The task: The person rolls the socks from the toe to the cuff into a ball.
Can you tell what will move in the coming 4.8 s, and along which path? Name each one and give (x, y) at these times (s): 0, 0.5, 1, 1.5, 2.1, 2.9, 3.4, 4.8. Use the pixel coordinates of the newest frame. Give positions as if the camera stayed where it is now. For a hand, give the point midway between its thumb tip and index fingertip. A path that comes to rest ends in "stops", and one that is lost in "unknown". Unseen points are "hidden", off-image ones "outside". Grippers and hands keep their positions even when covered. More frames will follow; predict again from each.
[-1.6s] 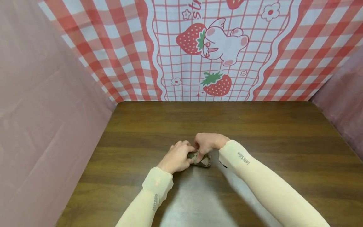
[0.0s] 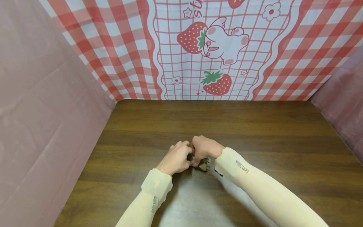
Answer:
beige and olive argyle socks: (200, 162) (200, 163) (201, 160) (201, 143) (207, 151) (212, 161) (210, 164) (212, 170)
left hand: (195, 160) (193, 161) (199, 155) (193, 133) (203, 142) (207, 151) (207, 151) (209, 154)
right hand: (199, 160) (200, 160) (202, 158) (205, 140) (211, 148) (217, 159) (218, 164) (218, 172)

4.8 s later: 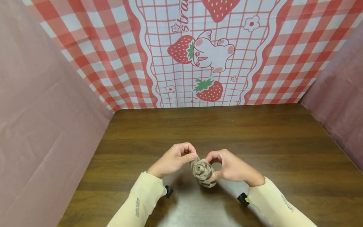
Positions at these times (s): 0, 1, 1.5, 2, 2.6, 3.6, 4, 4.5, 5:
beige and olive argyle socks: (204, 172) (204, 159) (203, 158) (204, 154) (205, 157) (206, 157) (207, 157) (208, 162) (213, 161)
left hand: (200, 157) (204, 150) (202, 149) (200, 154) (201, 157) (202, 155) (203, 157) (204, 166) (206, 171)
right hand: (209, 173) (205, 153) (204, 153) (208, 153) (209, 154) (212, 151) (213, 151) (215, 154) (220, 152)

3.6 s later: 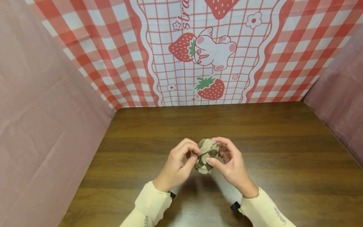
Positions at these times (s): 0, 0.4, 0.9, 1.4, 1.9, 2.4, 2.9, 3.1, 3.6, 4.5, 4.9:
beige and olive argyle socks: (207, 155) (208, 155) (209, 160) (214, 160) (216, 162) (223, 149) (225, 146) (225, 145) (221, 146) (216, 143) (211, 144)
left hand: (203, 153) (205, 155) (205, 164) (207, 169) (208, 172) (211, 165) (220, 169) (221, 170) (219, 171) (213, 158) (211, 158)
right hand: (213, 149) (215, 149) (216, 152) (221, 151) (223, 151) (233, 141) (236, 139) (236, 139) (233, 139) (228, 140) (222, 140)

